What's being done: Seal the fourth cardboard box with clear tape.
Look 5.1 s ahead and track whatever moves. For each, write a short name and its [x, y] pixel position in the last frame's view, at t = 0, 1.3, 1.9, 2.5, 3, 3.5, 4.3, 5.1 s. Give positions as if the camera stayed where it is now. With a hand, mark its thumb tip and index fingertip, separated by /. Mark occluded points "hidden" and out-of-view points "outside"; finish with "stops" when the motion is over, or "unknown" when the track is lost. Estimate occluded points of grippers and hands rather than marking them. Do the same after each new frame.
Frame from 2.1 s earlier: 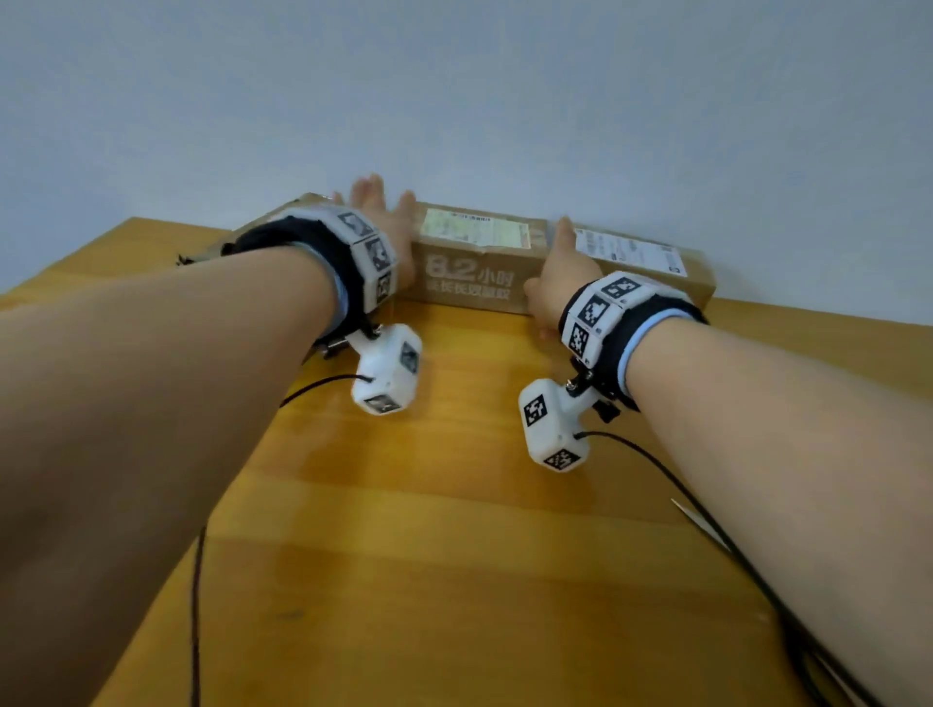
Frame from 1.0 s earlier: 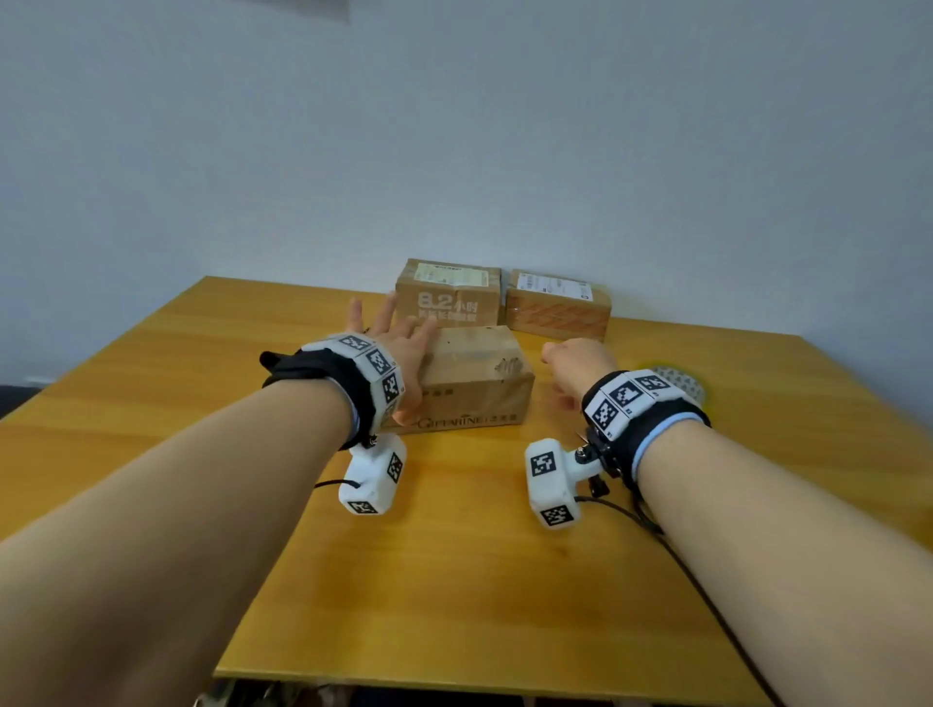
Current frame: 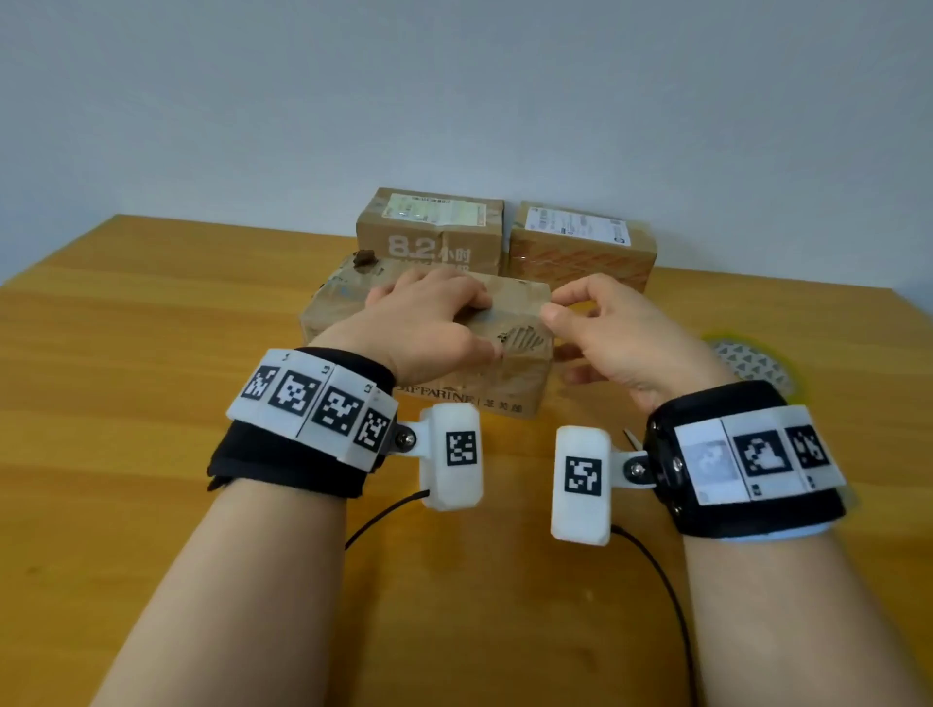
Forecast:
brown cardboard box with black print: [434, 338] [459, 348] [462, 354] [458, 355] [455, 351] [454, 348] [492, 350] [517, 371]
clear tape roll with green print: hidden hidden hidden hidden [818, 499] [818, 499] hidden [815, 530]
left hand: [505, 337]/[499, 293] [471, 379]/[510, 318] [509, 411]/[507, 323] [478, 393]/[499, 314] [474, 394]/[496, 314] [475, 394]/[495, 310] [454, 384]/[498, 300] [520, 384]/[613, 331]
right hand: [541, 301]/[545, 294] [502, 341]/[511, 315] [481, 371]/[486, 319] [479, 375]/[497, 317] [486, 338]/[503, 313] [459, 349]/[489, 306] [527, 311]/[529, 315] [801, 497]/[764, 445]

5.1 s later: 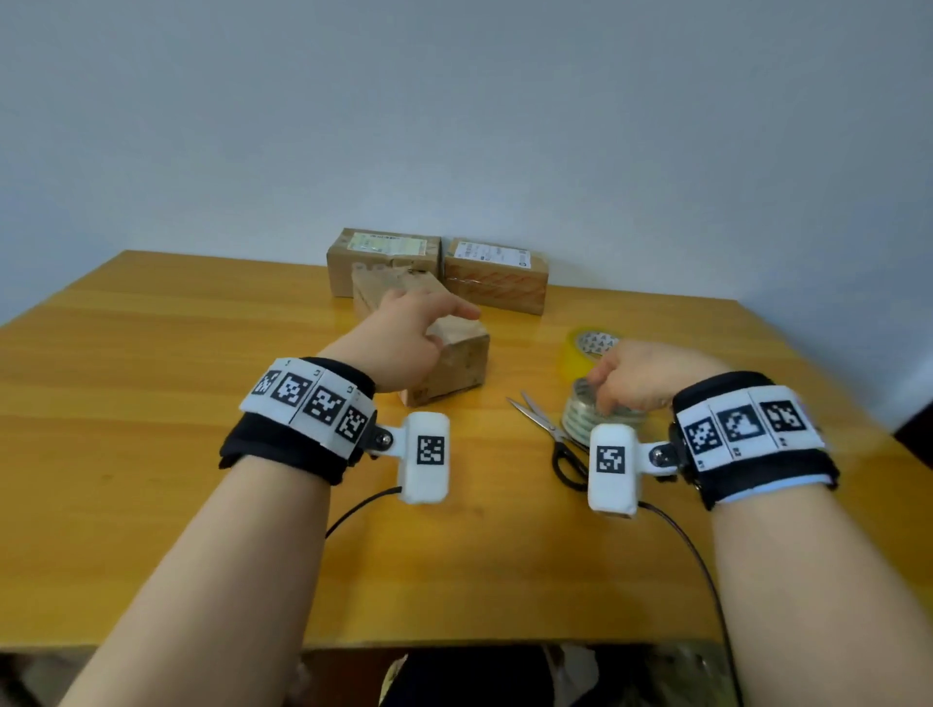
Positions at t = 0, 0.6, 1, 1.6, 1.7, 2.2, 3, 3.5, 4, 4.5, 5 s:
brown cardboard box with black print: [434, 343] [419, 344] [419, 344] [419, 344] [419, 344] [419, 344] [439, 350] [415, 357] stops
clear tape roll with green print: [595, 414] [528, 349] [455, 335] [404, 293] [409, 296] [465, 320] [490, 325] [385, 305] [370, 282] [417, 300] [429, 300]
left hand: [426, 338]/[480, 307] [437, 289]/[471, 257] [438, 286]/[440, 287] [359, 231]/[353, 195] [358, 236]/[352, 201] [369, 241]/[371, 197] [419, 375]/[402, 284] [357, 294]/[335, 291] [321, 313]/[323, 315] [352, 361]/[356, 369] [380, 372]/[382, 382]
right hand: [598, 404]/[589, 382] [538, 341]/[520, 337] [462, 326]/[446, 326] [401, 289]/[402, 289] [406, 294]/[408, 273] [424, 286]/[415, 285] [443, 306]/[447, 308] [374, 363]/[367, 274] [402, 270]/[385, 234] [430, 283]/[420, 251] [440, 282]/[422, 248]

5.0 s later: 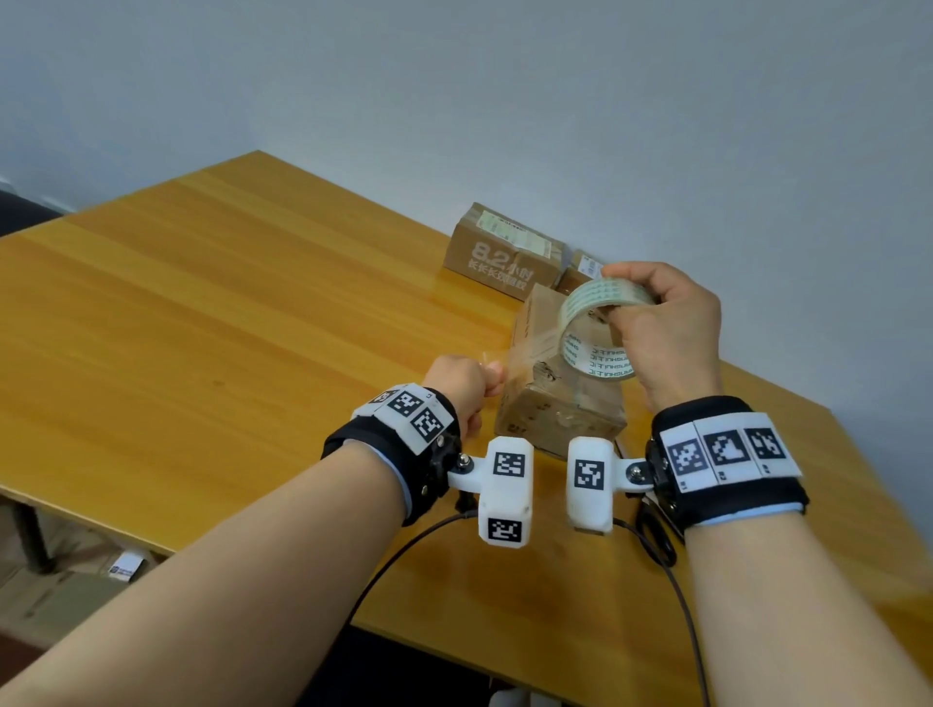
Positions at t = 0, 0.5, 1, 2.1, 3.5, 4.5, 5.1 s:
brown cardboard box with black print: [561, 379] [561, 379] [561, 379] [564, 362] [563, 338] stops
clear tape roll with green print: [605, 329] [607, 340] [608, 362] [625, 354] [536, 409] [563, 377] [566, 392]
left hand: [498, 372]/[497, 383] [498, 379]/[489, 388] [507, 376]/[500, 396] [588, 344]/[508, 308] [504, 363]/[531, 272] [502, 361]/[499, 313] [498, 360]/[515, 304]
right hand: [605, 309]/[606, 270] [609, 319]/[606, 282] [610, 335]/[609, 324] [637, 335]/[638, 331] [533, 373]/[523, 390] [588, 324]/[551, 335] [583, 344]/[555, 356]

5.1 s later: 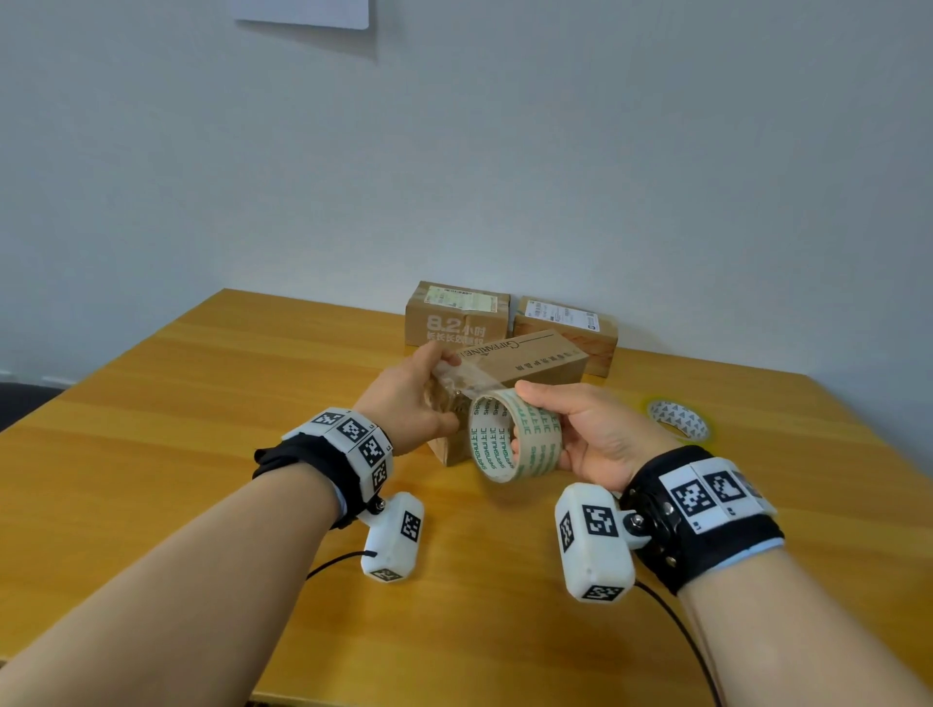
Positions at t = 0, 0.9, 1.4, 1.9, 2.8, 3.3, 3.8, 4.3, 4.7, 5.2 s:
brown cardboard box with black print: [507, 379] [511, 385] [509, 385] [515, 385] [529, 382] [517, 381] [503, 451] [493, 455] [498, 458] [495, 438]
clear tape roll with green print: [515, 434] [514, 460] [493, 462] [494, 460] [496, 459] [497, 453] [488, 392] [480, 402] [494, 431] [506, 469]
left hand: [455, 420]/[457, 367] [458, 420]/[460, 353] [468, 387]/[468, 360] [476, 364]/[468, 369] [454, 420]/[496, 366] [456, 410]/[488, 363] [448, 404]/[452, 398] [472, 478]/[443, 338] [470, 482]/[450, 342] [473, 473]/[465, 376]
right hand: [515, 388]/[498, 404] [513, 424]/[500, 438] [489, 435]/[483, 441] [491, 432]/[484, 437] [492, 429]/[484, 436] [497, 417]/[487, 426] [475, 389]/[468, 379] [469, 384]/[465, 387] [470, 388]/[482, 408] [462, 411]/[487, 435]

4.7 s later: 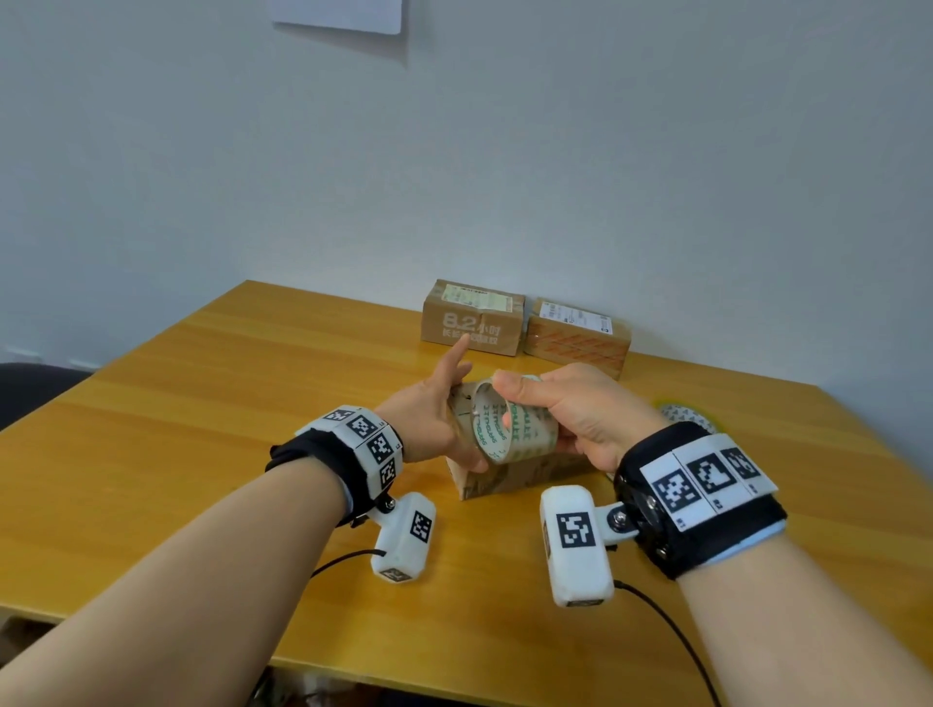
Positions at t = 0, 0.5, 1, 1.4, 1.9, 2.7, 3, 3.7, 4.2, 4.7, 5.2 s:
brown cardboard box with black print: [518, 445] [513, 428] [524, 424] [534, 428] [549, 428] [567, 430] stops
clear tape roll with green print: [513, 420] [523, 457] [531, 489] [526, 507] [525, 496] [514, 473] [514, 473] [501, 456] stops
black-handled scissors: hidden hidden hidden hidden hidden [652, 517] [648, 525] [574, 386] [505, 375] [508, 372] [592, 411]
left hand: [485, 471]/[469, 337] [488, 463]/[483, 370] [489, 463]/[486, 379] [476, 481]/[491, 383] [473, 466]/[518, 401] [477, 430]/[516, 388] [434, 424]/[494, 359] [523, 431]/[503, 444] [521, 433]/[509, 441] [514, 432]/[498, 445] [508, 426]/[496, 431]
right hand: [491, 379]/[499, 401] [482, 401]/[503, 426] [486, 433]/[514, 449] [486, 467]/[508, 473] [485, 428]/[508, 471] [676, 519]/[689, 535] [659, 558]/[685, 550] [575, 418]/[564, 385] [521, 401]/[501, 372] [510, 402]/[506, 366] [602, 420]/[580, 424]

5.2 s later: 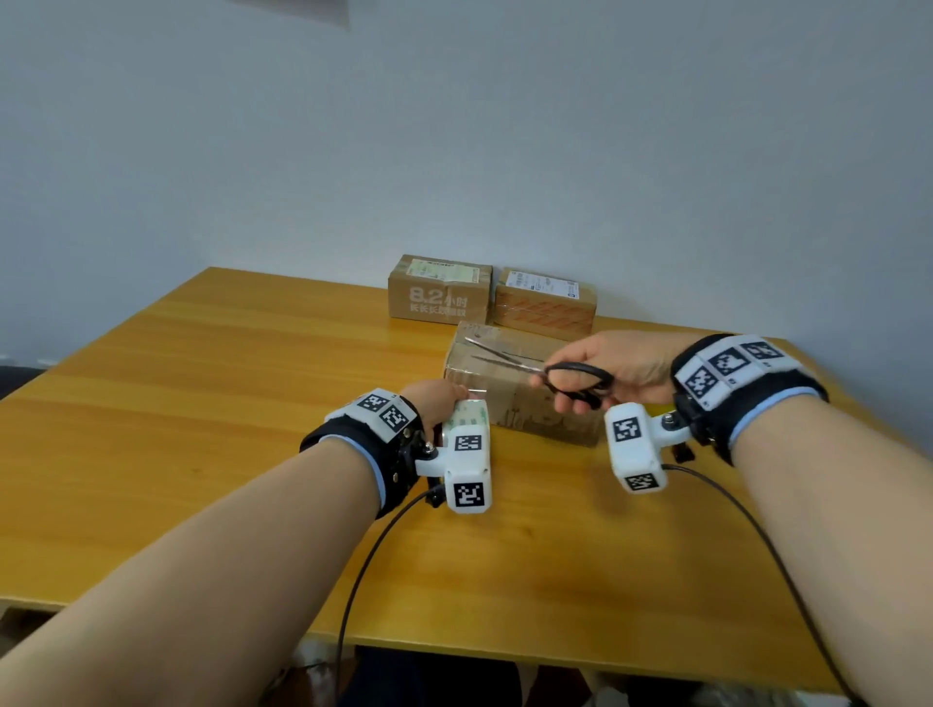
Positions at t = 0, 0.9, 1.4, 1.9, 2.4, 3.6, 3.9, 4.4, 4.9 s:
brown cardboard box with black print: [522, 382] [522, 382] [522, 382] [522, 382] [522, 382] [530, 366] [528, 376] [503, 390] [502, 391]
clear tape roll with green print: [466, 417] [452, 418] [438, 429] [418, 431] [399, 407] [424, 356] [394, 313] [491, 304] [481, 313]
black-handled scissors: [545, 372] [522, 395] [516, 422] [522, 451] [513, 456] stops
left hand: [469, 394]/[461, 400] [469, 402]/[460, 405] [457, 412]/[450, 426] [443, 411]/[431, 414] [417, 375]/[412, 381] [443, 383]/[437, 350] [428, 323]/[416, 296] [507, 353]/[537, 323] [515, 371]/[528, 331]
right hand: [551, 378]/[536, 386] [526, 405]/[517, 409] [519, 444]/[515, 434] [522, 477]/[539, 436] [457, 359]/[474, 363] [484, 375]/[465, 359] [596, 329]/[563, 317] [590, 367]/[563, 360] [554, 387]/[554, 381]

